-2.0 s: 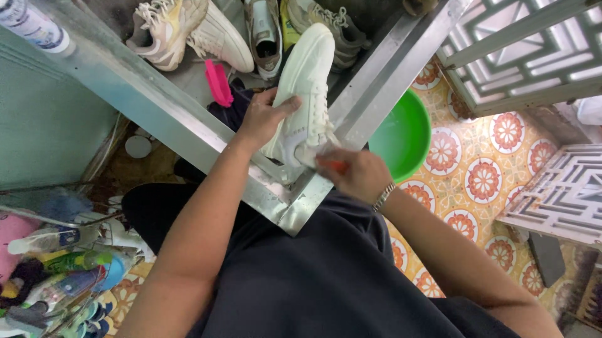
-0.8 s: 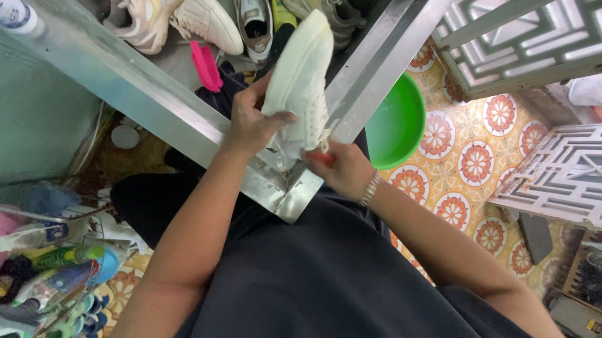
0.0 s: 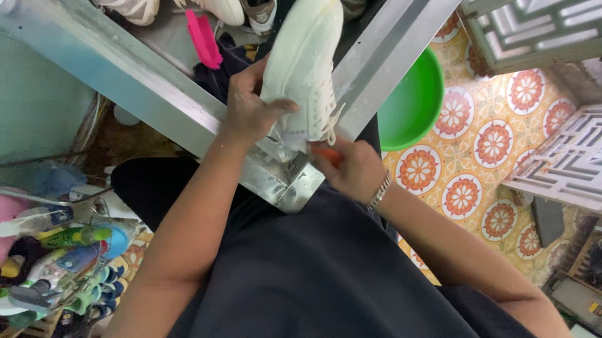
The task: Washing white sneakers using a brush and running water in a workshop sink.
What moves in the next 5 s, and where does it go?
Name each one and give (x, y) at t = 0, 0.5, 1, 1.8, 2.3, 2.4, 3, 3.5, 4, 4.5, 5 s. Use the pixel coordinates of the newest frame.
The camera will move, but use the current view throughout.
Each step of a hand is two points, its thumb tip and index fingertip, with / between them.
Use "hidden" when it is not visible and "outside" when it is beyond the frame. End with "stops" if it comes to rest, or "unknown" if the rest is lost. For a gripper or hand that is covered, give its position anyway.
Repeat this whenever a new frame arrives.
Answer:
white sneaker with lavender heel: (301, 70) (293, 61) (208, 22) outside outside outside outside outside (269, 31) (274, 10) outside
small orange brush: (323, 153) (321, 139) (282, 97) (260, 118) stops
left hand: (302, 108)/(291, 55) (291, 79)/(288, 66) (173, 28)/(214, 10) outside outside outside outside outside outside outside outside
right hand: (315, 160)/(316, 148) (319, 140)/(321, 135) (280, 104)/(281, 99) outside outside outside outside outside (269, 6)/(266, 7) outside outside

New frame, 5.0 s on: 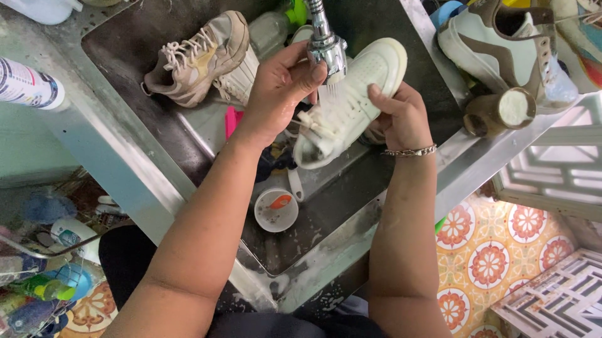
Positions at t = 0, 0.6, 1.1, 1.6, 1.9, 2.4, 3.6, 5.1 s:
white sneaker with lavender heel: (350, 103) (363, 93) (370, 95) (368, 96) (371, 92) (384, 73) (359, 98) (331, 78)
chrome faucet sprayer with flexible hose: (327, 54) (322, 55) (320, 54) (320, 57) (322, 53) (321, 56) (336, 41) (300, 48)
left hand: (322, 71)/(332, 56) (319, 72)/(322, 57) (320, 71)/(315, 63) (320, 68)/(316, 58) (321, 72)/(318, 57) (322, 71)/(320, 59) (323, 102)/(323, 29) (291, 86)/(285, 77)
right hand: (373, 87)/(366, 80) (395, 74)/(384, 73) (408, 74)/(392, 76) (405, 74)/(391, 78) (406, 71)/(400, 73) (380, 79)/(424, 56) (391, 68)/(388, 71) (328, 64)/(348, 56)

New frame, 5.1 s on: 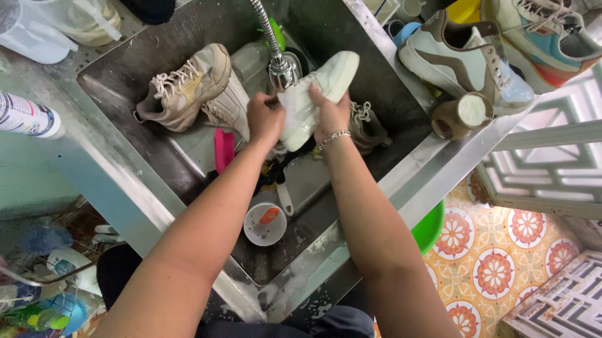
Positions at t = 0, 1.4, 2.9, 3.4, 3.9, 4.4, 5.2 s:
white sneaker with lavender heel: (315, 99) (306, 101) (305, 104) (303, 110) (304, 104) (306, 108) (313, 96)
left hand: (279, 108)/(273, 101) (305, 90)/(296, 108) (303, 92)/(298, 102) (307, 92)/(292, 110) (303, 87)/(299, 93) (306, 86)/(299, 104) (303, 88)/(299, 95)
right hand: (310, 87)/(329, 78) (305, 87)/(301, 93) (310, 83)/(298, 95) (315, 88)/(299, 92) (316, 86)/(301, 89) (317, 91)/(298, 90) (307, 91)/(305, 92)

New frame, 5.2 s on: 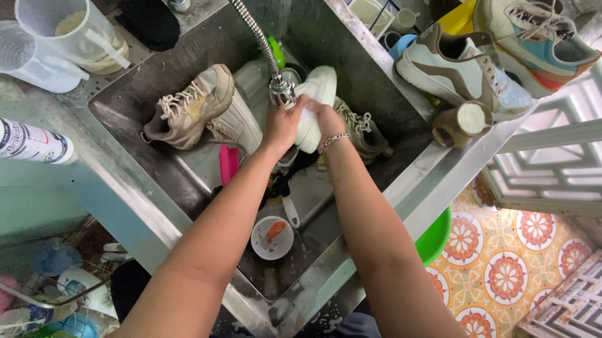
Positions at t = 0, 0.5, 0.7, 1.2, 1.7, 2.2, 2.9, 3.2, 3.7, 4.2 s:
white sneaker with lavender heel: (314, 105) (323, 74) (327, 66) (321, 50) (337, 106) (337, 121) (341, 108) stops
chrome faucet sprayer with flexible hose: (281, 90) (281, 90) (281, 90) (281, 90) (299, 82) (306, 79) (309, 82) (313, 76) (314, 80) (307, 81)
left hand: (304, 99)/(300, 106) (305, 101)/(305, 100) (305, 101)/(306, 98) (282, 110)/(287, 98) (298, 104)/(301, 90) (306, 100)/(306, 85) (307, 101)/(311, 79) (325, 118)/(318, 89) (304, 127)/(316, 81) (312, 105)/(314, 85)
right hand: (308, 101)/(306, 101) (312, 89)/(348, 60) (309, 89)/(354, 50) (318, 91)/(343, 42) (338, 101)/(332, 96) (364, 106)/(331, 101) (353, 100)/(328, 100) (348, 94)/(324, 92) (351, 93)/(330, 91) (345, 100)/(330, 93)

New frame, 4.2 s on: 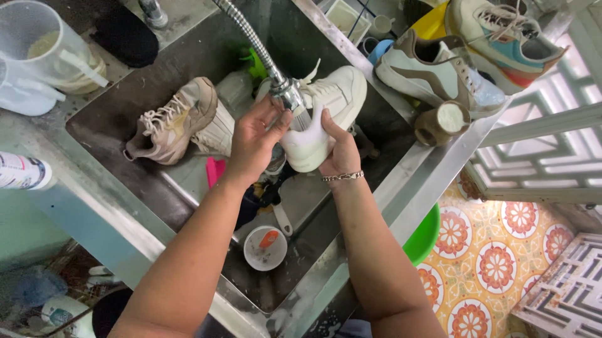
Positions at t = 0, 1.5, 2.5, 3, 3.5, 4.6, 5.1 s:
white sneaker with lavender heel: (325, 117) (386, 80) (320, 121) (317, 128) (315, 127) (314, 127) (320, 121)
left hand: (294, 119)/(295, 99) (285, 109)/(288, 101) (284, 110)/(280, 97) (279, 113)/(275, 97) (280, 110)/(275, 94) stops
right hand: (328, 111)/(313, 103) (351, 113)/(377, 103) (343, 107)/(306, 108) (344, 105)/(312, 102) (340, 104)/(305, 106) (336, 104)/(305, 103) (345, 103)/(313, 99)

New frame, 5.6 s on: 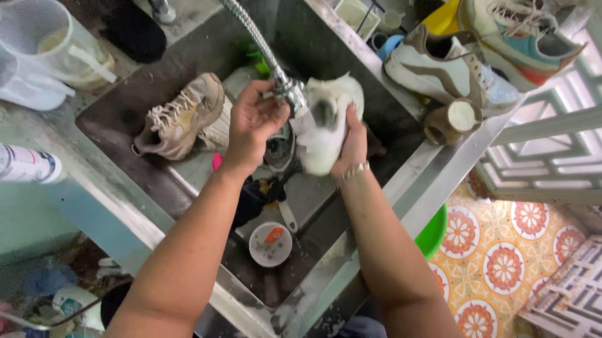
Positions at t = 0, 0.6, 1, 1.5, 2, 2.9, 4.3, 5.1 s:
white sneaker with lavender heel: (326, 122) (340, 97) (374, 73) (368, 80) (336, 131) (306, 139) (311, 131) (298, 135)
chrome faucet sprayer with flexible hose: (292, 96) (290, 95) (282, 91) (274, 104) (265, 111) (264, 111) (287, 98) (289, 98)
left hand: (287, 107)/(281, 90) (284, 107)/(279, 88) (276, 107)/(275, 84) (272, 104)/(278, 89) (290, 109)/(280, 109) (288, 101)/(265, 88) (287, 107)/(270, 70) (286, 118)/(269, 66)
right hand: (352, 102)/(322, 100) (353, 92)/(341, 94) (364, 96)/(373, 89) (352, 98)/(408, 84) (354, 117)/(334, 113) (319, 124)/(307, 127) (331, 112)/(309, 116) (312, 111)/(296, 114)

